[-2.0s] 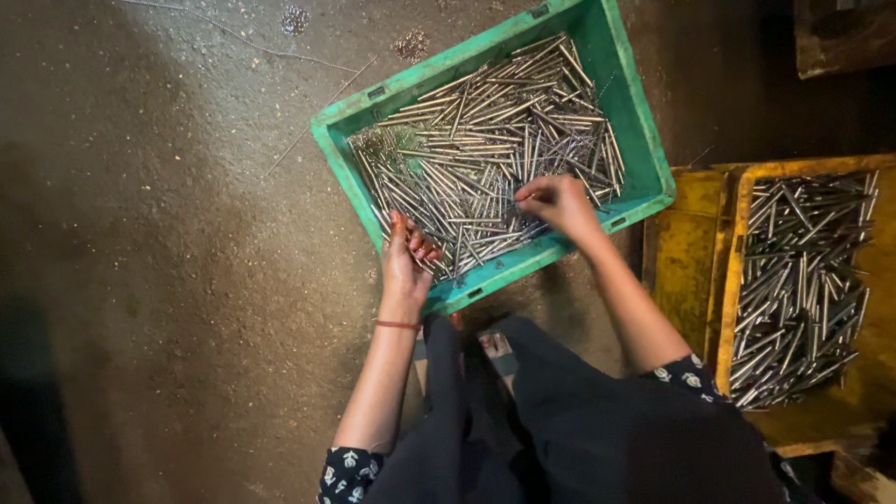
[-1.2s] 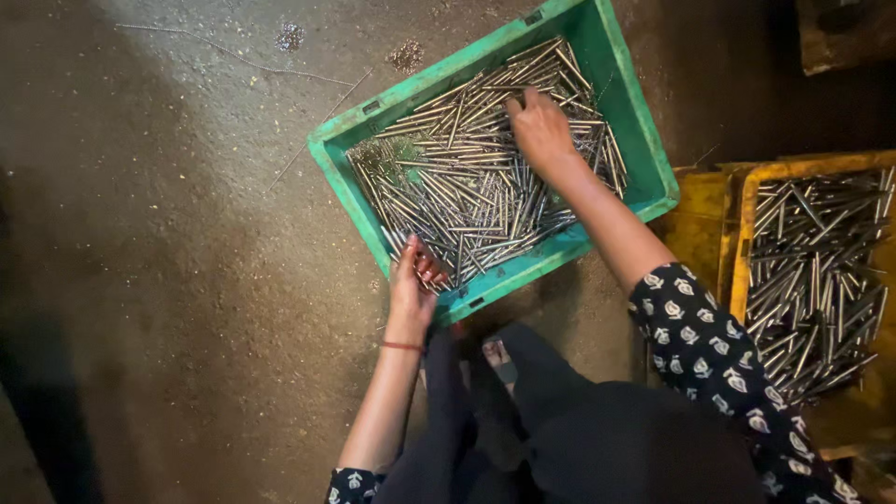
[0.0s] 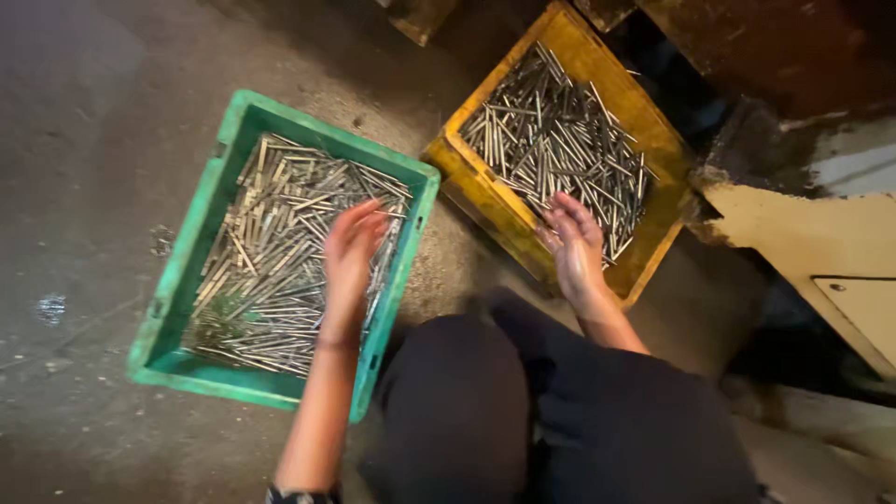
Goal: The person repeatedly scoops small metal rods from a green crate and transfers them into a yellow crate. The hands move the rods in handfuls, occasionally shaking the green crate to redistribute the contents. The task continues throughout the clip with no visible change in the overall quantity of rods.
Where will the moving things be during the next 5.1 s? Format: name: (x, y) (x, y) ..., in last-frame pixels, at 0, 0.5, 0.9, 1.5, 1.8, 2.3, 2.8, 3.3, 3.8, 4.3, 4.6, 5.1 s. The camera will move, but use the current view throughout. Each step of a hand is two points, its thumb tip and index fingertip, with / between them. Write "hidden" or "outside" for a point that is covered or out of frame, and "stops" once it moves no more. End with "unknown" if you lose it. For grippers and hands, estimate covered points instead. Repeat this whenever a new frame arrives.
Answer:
green plastic crate: (287, 255) (305, 263) (319, 255) (313, 251) (315, 251) (295, 250) (277, 273) (292, 262) (271, 262) (292, 257) (301, 249) (303, 245)
left hand: (369, 226)/(373, 208) (278, 359)/(239, 393) (284, 351)/(270, 368) (266, 378)/(278, 373) (268, 361)/(287, 369) (260, 365)/(291, 377) (243, 366)/(252, 382) (250, 363)/(261, 381) (222, 374)/(240, 385) (241, 348)/(241, 368) (242, 356)/(200, 368) (249, 352)/(219, 367)
right hand: (565, 207)/(566, 191) (356, 161)/(361, 125) (363, 150)/(384, 130) (384, 131)/(385, 100) (390, 132)/(394, 101) (347, 127)/(351, 99) (333, 174)/(324, 116) (352, 155)/(359, 139) (356, 142)/(352, 107) (354, 141)/(363, 110) (308, 280)/(261, 204) (324, 306)/(283, 303)

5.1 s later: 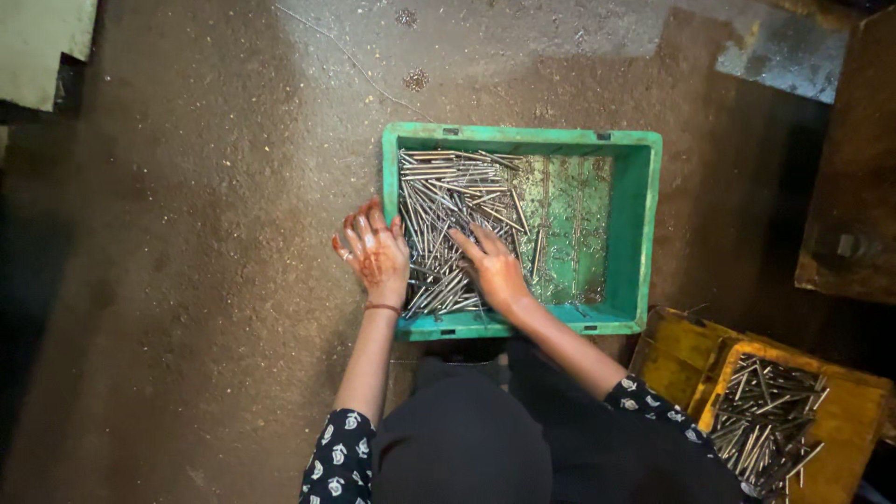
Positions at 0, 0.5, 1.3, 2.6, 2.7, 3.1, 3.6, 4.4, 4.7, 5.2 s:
tangle of thin metal shavings: hidden (468, 248) (481, 259) (580, 247) (580, 254) (572, 251) stops
left hand: (396, 220)/(374, 201) (400, 214)/(380, 199) (386, 213)/(375, 199) (385, 235)/(376, 228) (388, 238)/(373, 231) (397, 248)/(377, 243) stops
right hand: (460, 264)/(452, 230) (494, 256)/(473, 230) (537, 247)/(501, 223) (599, 243)/(577, 212) (599, 256)/(581, 215) (447, 264)/(428, 210) (455, 263)/(435, 250) (496, 272)/(488, 264) (462, 241)/(449, 229) (461, 259)/(449, 252)

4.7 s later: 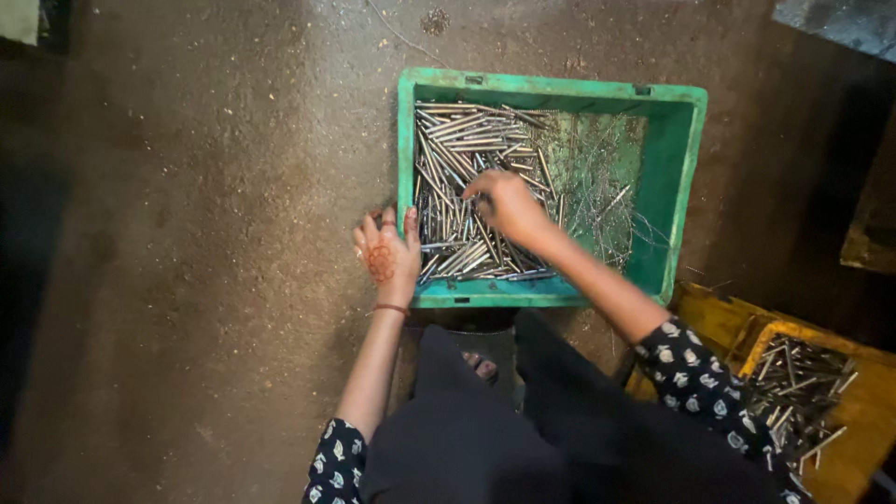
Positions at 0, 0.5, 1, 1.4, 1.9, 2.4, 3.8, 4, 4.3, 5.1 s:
right hand: (476, 206)/(463, 194) (474, 226)/(462, 218) (552, 193)/(548, 184) (585, 237)/(584, 227) (667, 222)/(669, 210) (647, 194)/(675, 171) (535, 209)/(535, 203) (543, 198)/(544, 188) (465, 238)/(461, 196) (500, 243)/(492, 231)

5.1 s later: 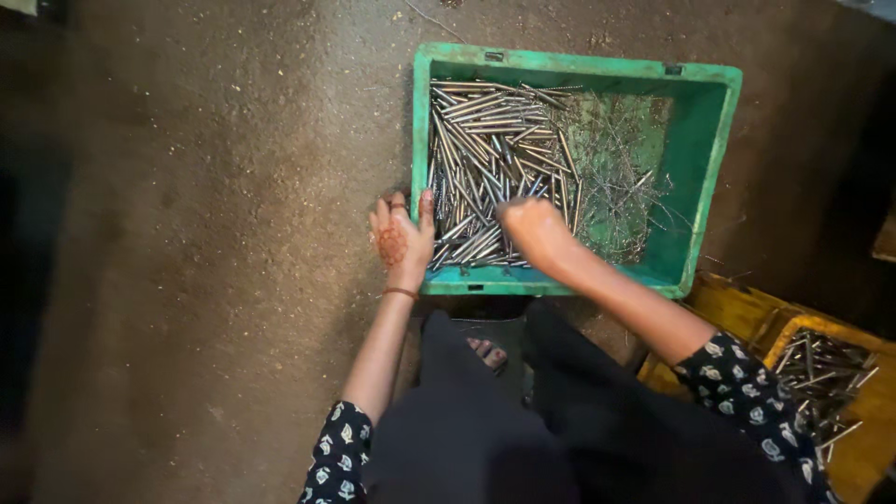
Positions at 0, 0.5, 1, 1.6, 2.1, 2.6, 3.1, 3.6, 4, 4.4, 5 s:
right hand: (512, 229)/(504, 216) (450, 216)/(444, 206) (447, 216)/(446, 206) (506, 225)/(511, 215) (441, 247)/(434, 209) (439, 249)/(434, 239) (476, 204)/(472, 194) (529, 187)/(528, 147) (435, 262)/(431, 224) (478, 233)/(453, 222) (520, 231)/(506, 226)

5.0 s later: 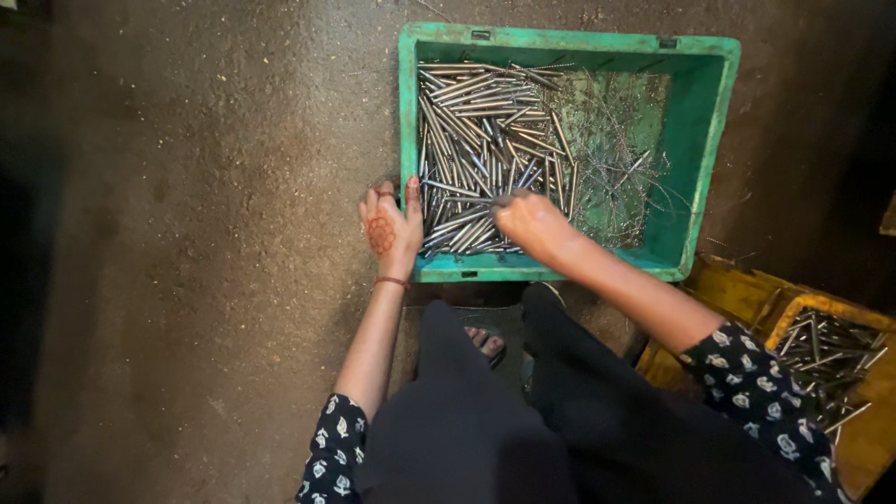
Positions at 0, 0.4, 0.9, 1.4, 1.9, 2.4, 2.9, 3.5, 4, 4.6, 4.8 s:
right hand: (518, 218)/(505, 214) (629, 154)/(621, 142) (552, 222)/(538, 213) (490, 302)/(487, 291) (508, 317)/(510, 305) (533, 265)/(539, 256) (526, 198)/(529, 167) (521, 220)/(525, 205) (613, 189)/(613, 173) (508, 196)/(496, 181) (521, 189)/(516, 180)

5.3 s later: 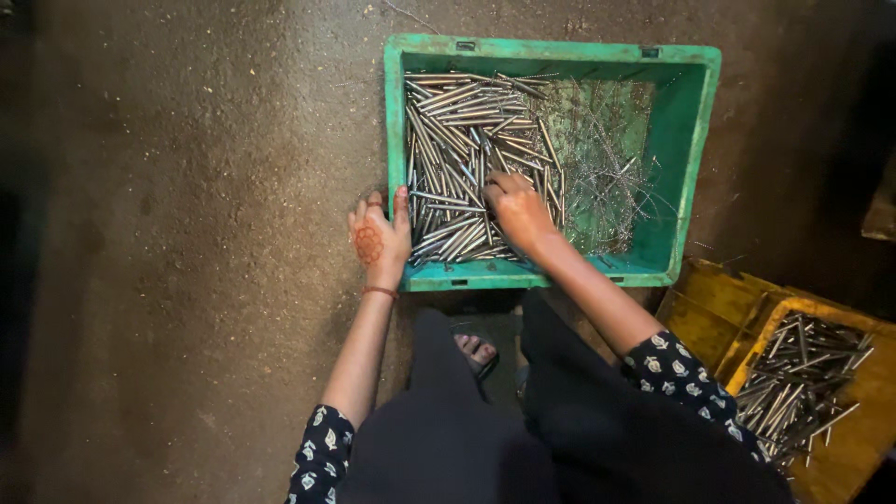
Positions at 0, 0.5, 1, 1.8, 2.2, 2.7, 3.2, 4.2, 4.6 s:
left hand: (403, 191)/(381, 198) (407, 190)/(386, 196) (410, 192)/(389, 202) (417, 194)/(397, 205) (417, 194)/(397, 205) (415, 191)/(391, 197) stops
right hand: (498, 197)/(486, 186) (650, 168)/(636, 150) (438, 218)/(423, 199) (482, 186)/(479, 178) (449, 237)/(437, 219) (519, 226)/(501, 221) (586, 130)/(562, 99) (490, 212)/(487, 207) (617, 193)/(623, 186)

